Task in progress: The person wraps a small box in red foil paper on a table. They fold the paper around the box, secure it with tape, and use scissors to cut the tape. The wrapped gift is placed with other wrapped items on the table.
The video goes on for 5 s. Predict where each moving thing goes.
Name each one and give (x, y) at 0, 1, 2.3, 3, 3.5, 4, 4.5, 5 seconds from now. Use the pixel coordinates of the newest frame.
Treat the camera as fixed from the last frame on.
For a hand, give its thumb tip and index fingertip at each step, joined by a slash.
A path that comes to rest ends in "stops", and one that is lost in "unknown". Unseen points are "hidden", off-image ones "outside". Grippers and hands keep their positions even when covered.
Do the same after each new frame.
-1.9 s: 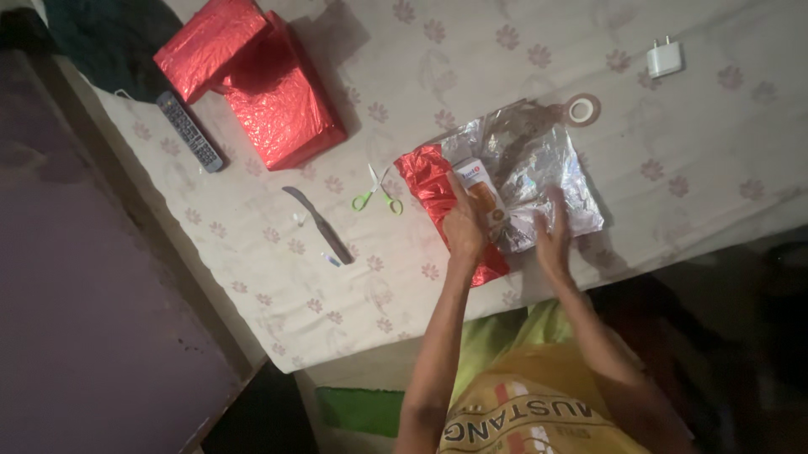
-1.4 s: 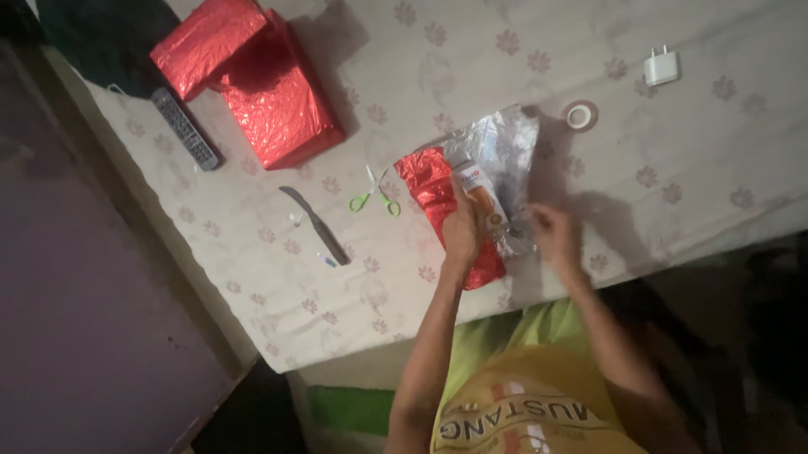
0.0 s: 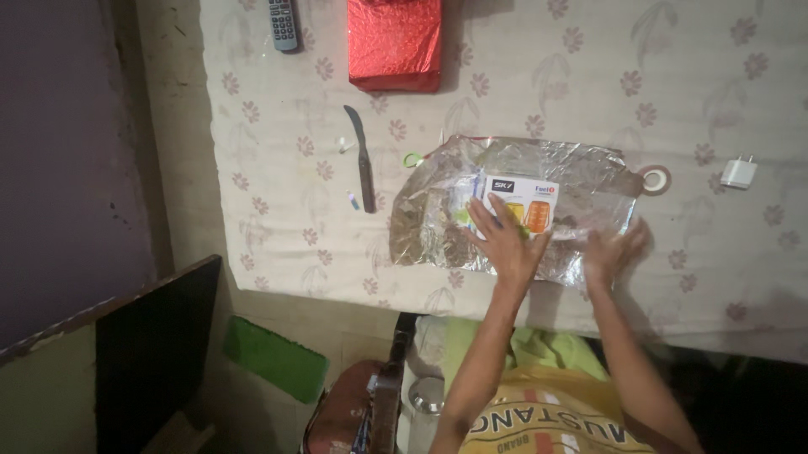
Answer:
small white printed box: (510, 207) (510, 201) (518, 194) (504, 207) (515, 193) (518, 183) (520, 168) (520, 168)
red and silver foil wrapping paper: (511, 206) (519, 185) (528, 183) (532, 177) (514, 160) (514, 160) (507, 154) (512, 136)
left hand: (552, 232)/(491, 195) (511, 240)/(545, 177) (529, 248)/(541, 174) (439, 204)/(435, 204) (503, 219)/(473, 189) (488, 233)/(461, 201) (484, 264)/(489, 253) (483, 197)/(491, 188)
right hand: (592, 230)/(641, 212) (620, 207)/(625, 201) (603, 245)/(602, 251) (610, 168)/(614, 168) (549, 196)/(556, 175) (551, 201)/(571, 175) (524, 295)/(537, 254) (576, 190)/(580, 186)

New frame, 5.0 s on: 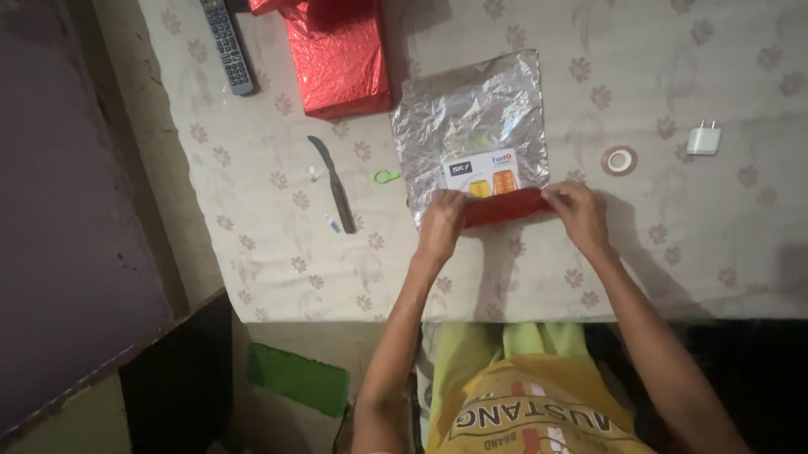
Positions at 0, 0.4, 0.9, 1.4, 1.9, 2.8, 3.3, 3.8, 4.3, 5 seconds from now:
red and silver foil wrapping paper: (477, 149) (486, 146) (485, 145) (490, 164) (491, 185) (491, 194) (492, 191) (487, 194) (485, 190) (482, 185)
left hand: (457, 212)/(464, 202) (459, 192)/(466, 182) (390, 157)/(396, 136) (475, 132)/(485, 120) (491, 207)/(495, 188) (481, 211)/(484, 192) (481, 216)/(490, 189) (417, 217)/(422, 205) (475, 218)/(478, 193) (468, 221)/(471, 205)
right hand: (546, 194)/(550, 189) (484, 236)/(484, 205) (481, 235)/(481, 201) (491, 228)/(481, 204) (504, 221)/(494, 201) (611, 160)/(608, 152) (504, 198)/(495, 177) (504, 200)/(489, 180) (496, 202)/(486, 182) (506, 214)/(491, 187)

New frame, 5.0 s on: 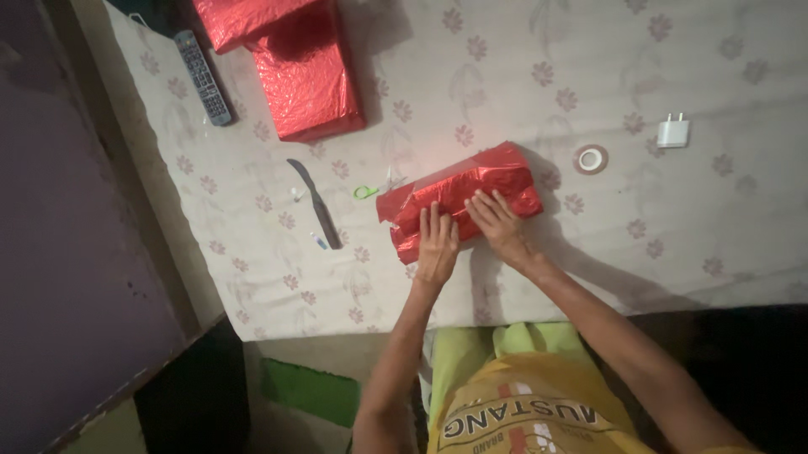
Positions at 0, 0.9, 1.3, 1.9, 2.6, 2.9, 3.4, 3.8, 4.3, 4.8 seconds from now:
red and silver foil wrapping paper: (460, 199) (453, 203) (441, 206) (465, 208) (473, 207) stops
roll of tape: (590, 158) (602, 156) (591, 155) (432, 217) (454, 196) (460, 185) (461, 179) (440, 189) (432, 195) (428, 189)
left hand: (450, 235)/(452, 219) (587, 165)/(574, 168) (569, 168)/(563, 183) (431, 213)/(446, 218) (454, 204)/(462, 215) (435, 207)/(451, 207) (450, 213)/(436, 203) (456, 230)/(450, 216) (423, 227)/(417, 211) (355, 250)/(337, 241)
right hand: (487, 225)/(469, 201) (476, 234)/(468, 203) (470, 239)/(464, 210) (487, 224)/(475, 202) (465, 183)/(463, 185) (474, 175)/(467, 177) (477, 176)/(475, 177) (467, 177)/(467, 180) (465, 179)/(462, 179) (438, 184)/(442, 184)

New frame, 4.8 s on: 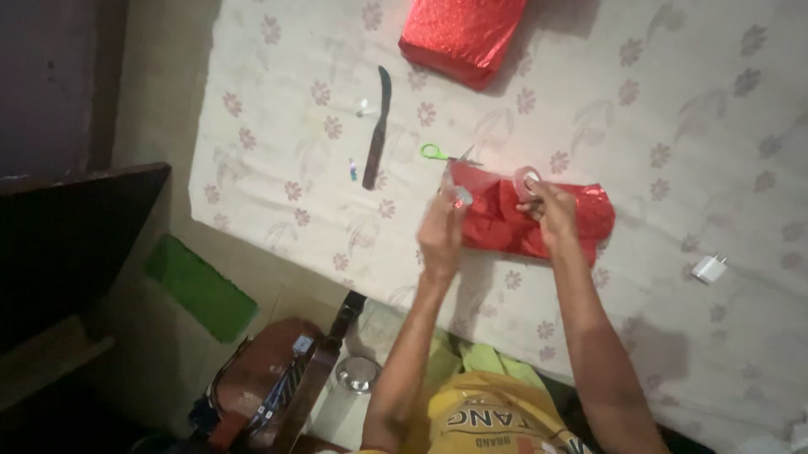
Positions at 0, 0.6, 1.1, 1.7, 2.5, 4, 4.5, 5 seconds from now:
roll of tape: (526, 183) (552, 184) (550, 190) (557, 207) (559, 210) (544, 211) (546, 208) (536, 209)
green-handled scissors: (443, 155) (443, 155) (443, 155) (443, 155) (443, 155) (459, 156) (424, 175) (490, 230)
left hand: (459, 203)/(452, 184) (388, 178)/(386, 167) (549, 210)/(548, 167) (544, 214)/(536, 202) (560, 190)/(552, 188) (454, 181)/(468, 145) (419, 199)/(415, 164) (493, 251)/(483, 227)
right hand: (532, 183)/(530, 184) (558, 184)/(553, 182) (555, 187)/(550, 185) (555, 199)/(552, 190) (562, 206)/(563, 193) (550, 207)/(547, 191) (546, 212)/(543, 191) (535, 219)/(535, 194)

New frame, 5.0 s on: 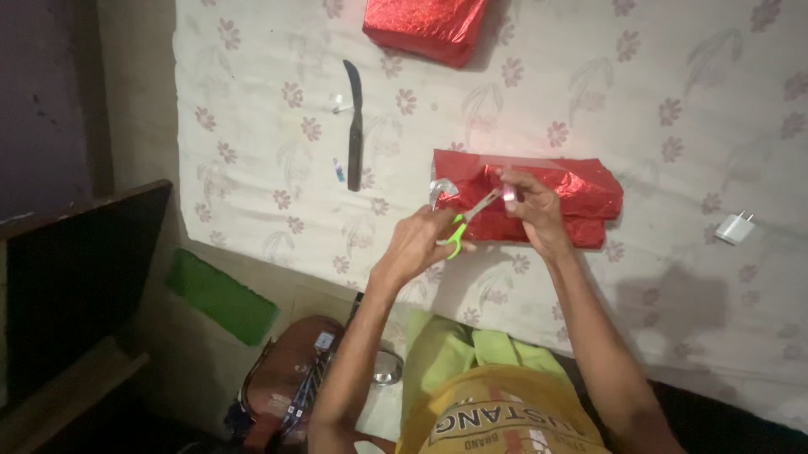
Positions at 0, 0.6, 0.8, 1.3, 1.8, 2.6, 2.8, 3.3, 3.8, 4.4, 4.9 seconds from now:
roll of tape: (510, 194) (512, 196) (512, 196) (509, 196) (513, 196) (505, 204) (519, 200) (604, 224) (631, 248) stops
green-handled scissors: (463, 222) (460, 209) (460, 210) (465, 202) (381, 182) (370, 167) stops
left hand: (466, 246)/(454, 222) (445, 224)/(447, 205) (447, 222)/(446, 206) (446, 210)/(447, 201) (383, 207)/(371, 164) (495, 174)/(492, 171) (490, 186)/(491, 181) (482, 212)/(477, 196) (475, 212)/(474, 194) (523, 214)/(523, 210) (522, 214)/(526, 203)
right hand: (509, 206)/(508, 179) (509, 211)/(509, 178) (510, 213)/(509, 178) (507, 213)/(505, 178) (511, 210)/(506, 172) (502, 215)/(499, 189) (522, 206)/(514, 183) (613, 226)/(610, 196) (549, 227)/(545, 203) (537, 225)/(535, 209) (536, 226)/(535, 210)

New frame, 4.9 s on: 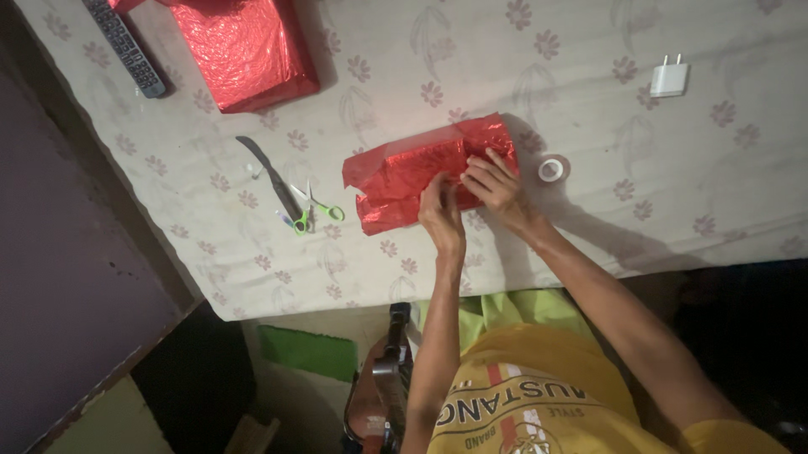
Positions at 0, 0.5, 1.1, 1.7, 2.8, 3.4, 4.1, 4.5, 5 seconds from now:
roll of tape: (552, 169) (552, 169) (552, 169) (552, 181) (429, 338) (406, 311) (387, 324) (387, 313) (384, 312)
left hand: (449, 188)/(447, 176) (453, 187)/(440, 189) (451, 175)/(438, 183) (460, 198)/(444, 194) (460, 341)/(442, 304) (432, 328)/(399, 282) (391, 315)/(381, 281) (407, 326)/(366, 291) (391, 311)/(364, 276)
right hand: (478, 188)/(466, 175) (481, 192)/(468, 177) (485, 204)/(474, 178) (554, 188)/(559, 179) (481, 318)/(475, 315) (465, 294)/(463, 277) (437, 290)/(428, 262) (444, 277)/(440, 264) (442, 273)/(441, 285)

